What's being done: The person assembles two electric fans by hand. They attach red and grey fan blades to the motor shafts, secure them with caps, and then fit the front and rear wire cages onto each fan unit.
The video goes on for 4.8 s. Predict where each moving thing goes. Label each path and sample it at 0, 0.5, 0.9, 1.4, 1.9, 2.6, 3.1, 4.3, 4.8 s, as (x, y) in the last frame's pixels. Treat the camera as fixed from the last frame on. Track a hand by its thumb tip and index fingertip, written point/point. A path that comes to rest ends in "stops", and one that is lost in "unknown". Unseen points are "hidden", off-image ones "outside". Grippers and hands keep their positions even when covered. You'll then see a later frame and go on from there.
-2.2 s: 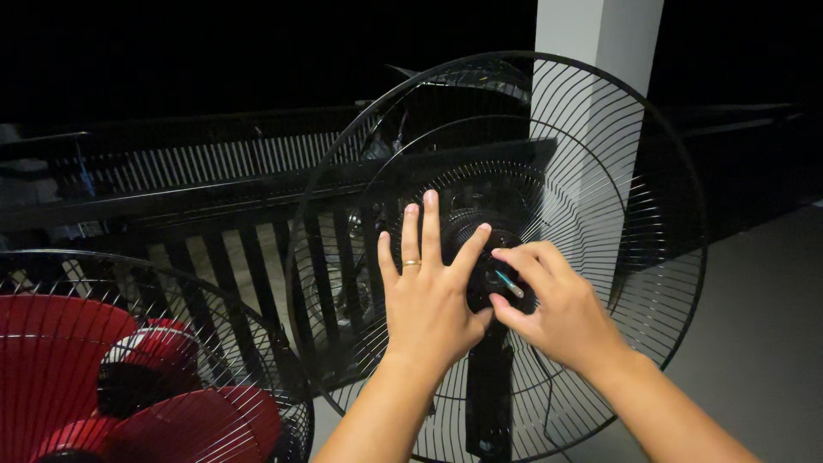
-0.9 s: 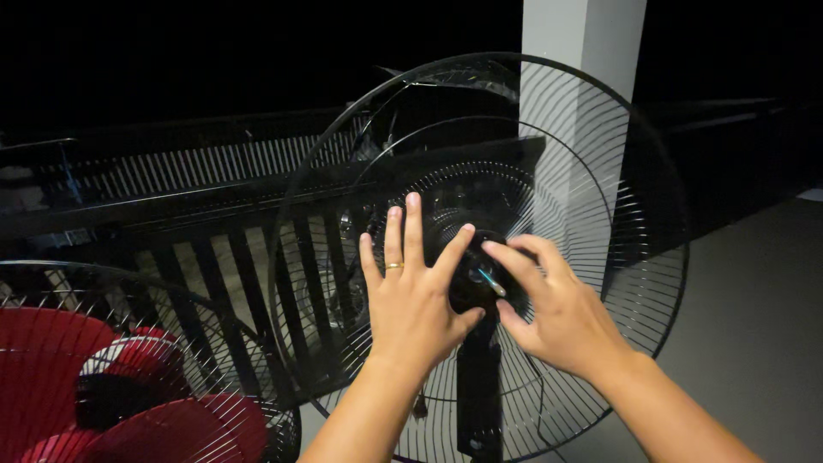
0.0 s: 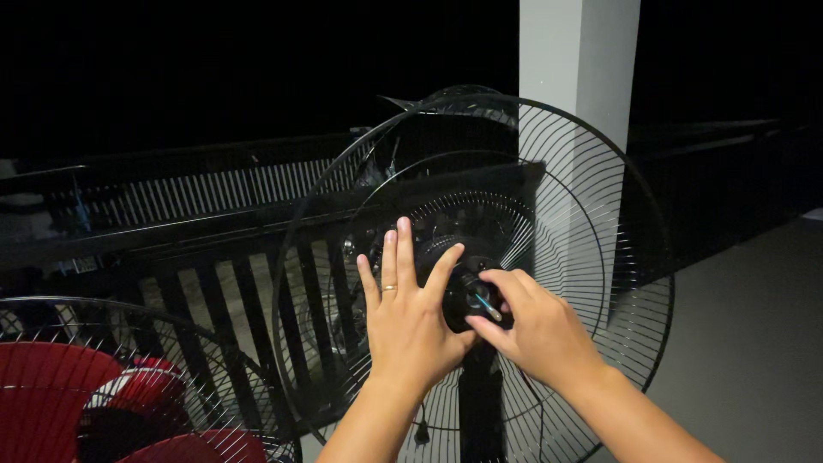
left hand: (474, 329)/(456, 242) (467, 330)/(454, 236) (476, 330)/(452, 235) (475, 328)/(453, 231) (474, 329)/(450, 232) (457, 319)/(458, 239) (472, 339)/(462, 241) (464, 323)/(457, 243) (467, 341)/(456, 245)
right hand: (475, 323)/(486, 274) (466, 321)/(499, 291) (470, 326)/(481, 273) (478, 324)/(489, 276) (486, 326)/(481, 274) (460, 308)/(503, 287) (499, 329)/(465, 281) (461, 305)/(496, 280) (492, 335)/(458, 289)

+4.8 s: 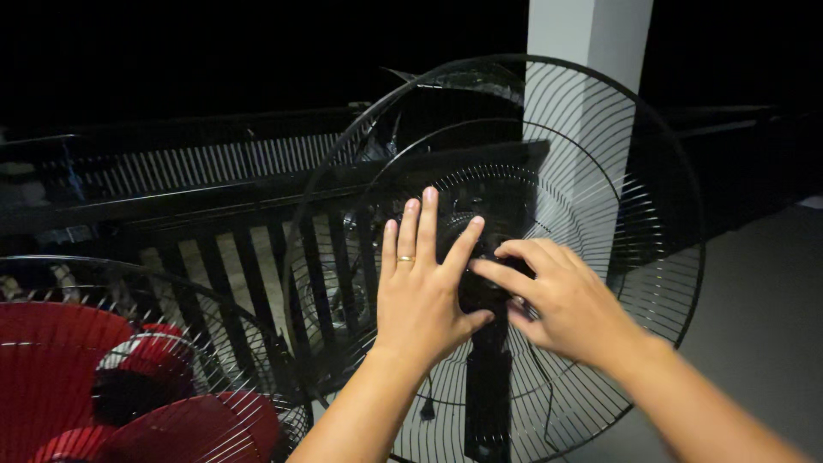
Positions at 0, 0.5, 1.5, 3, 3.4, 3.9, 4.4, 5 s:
left hand: (486, 318)/(480, 216) (487, 317)/(483, 215) (510, 380)/(456, 290) unknown
right hand: (512, 312)/(479, 264) (521, 303)/(487, 281) (546, 376)/(577, 297) unknown

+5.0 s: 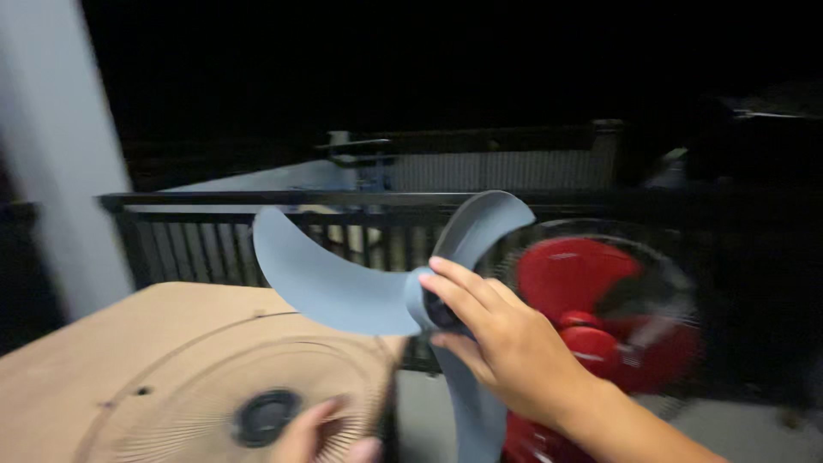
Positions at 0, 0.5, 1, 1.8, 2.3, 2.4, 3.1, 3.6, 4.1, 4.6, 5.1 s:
grey three-blade fan propeller: (435, 301) (750, 368) outside outside outside outside outside outside outside outside outside
black blade cap: (444, 309) (822, 386) outside outside hidden hidden hidden hidden outside outside outside
left hand: (373, 433)/(334, 387) (745, 388)/(738, 363) outside outside outside outside outside outside outside outside outside
right hand: (442, 347)/(432, 281) outside outside outside outside outside outside outside outside outside outside

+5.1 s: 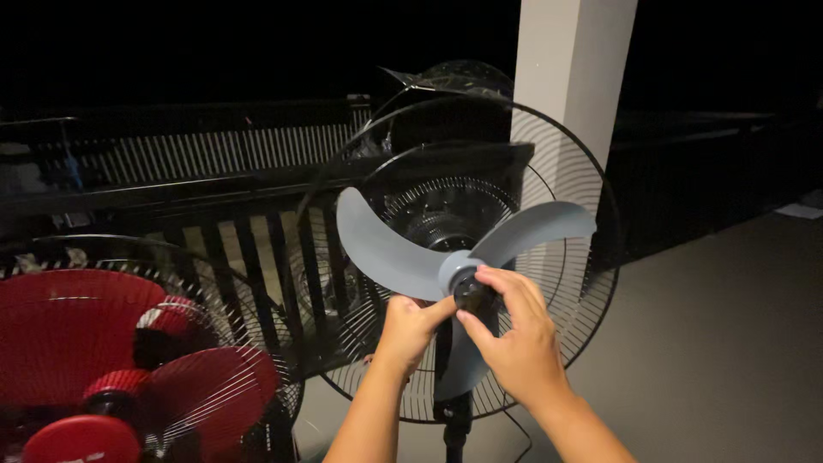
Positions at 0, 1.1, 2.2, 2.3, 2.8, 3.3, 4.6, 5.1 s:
left hand: (459, 297)/(455, 278) (448, 287)/(458, 294) (451, 285)/(461, 290) (451, 286)/(461, 289) (450, 287)/(460, 291) (451, 286)/(459, 287) (438, 285)/(434, 274) (450, 331)/(437, 300)
right hand: (469, 319)/(484, 280) (458, 301)/(497, 281) (471, 317)/(475, 268) (469, 321)/(479, 269) (465, 313)/(500, 267) (467, 323)/(460, 270) (459, 312)/(487, 272) (456, 312)/(475, 278)

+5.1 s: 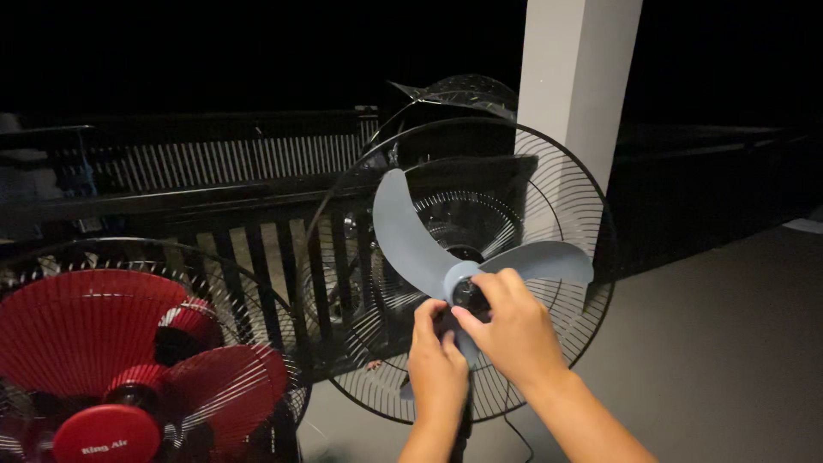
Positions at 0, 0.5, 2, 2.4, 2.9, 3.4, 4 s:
left hand: (451, 332)/(438, 302) (450, 328)/(442, 305) (449, 332)/(448, 312) (450, 329)/(446, 308) (449, 333)/(450, 320) (453, 358)/(429, 314) (340, 390)/(329, 352)
right hand: (456, 313)/(475, 281) (457, 322)/(483, 267) (462, 326)/(476, 280) (467, 306)/(494, 278) (469, 328)/(469, 289) (461, 348)/(498, 281) (402, 368)/(441, 295)

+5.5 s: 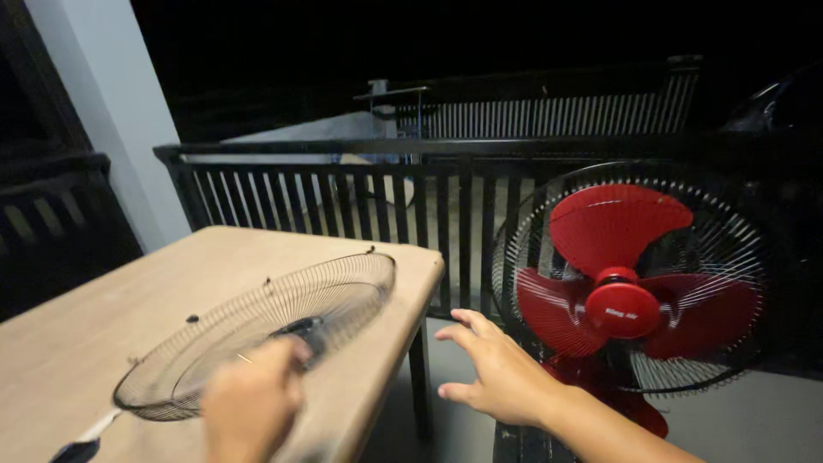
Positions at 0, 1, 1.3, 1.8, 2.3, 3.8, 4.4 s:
black wire front fan cage: (270, 337) outside outside outside outside outside outside
left hand: (293, 361)/(299, 355) (646, 182)/(656, 202) outside outside outside outside outside
right hand: (447, 397)/(444, 340) outside outside outside outside outside outside

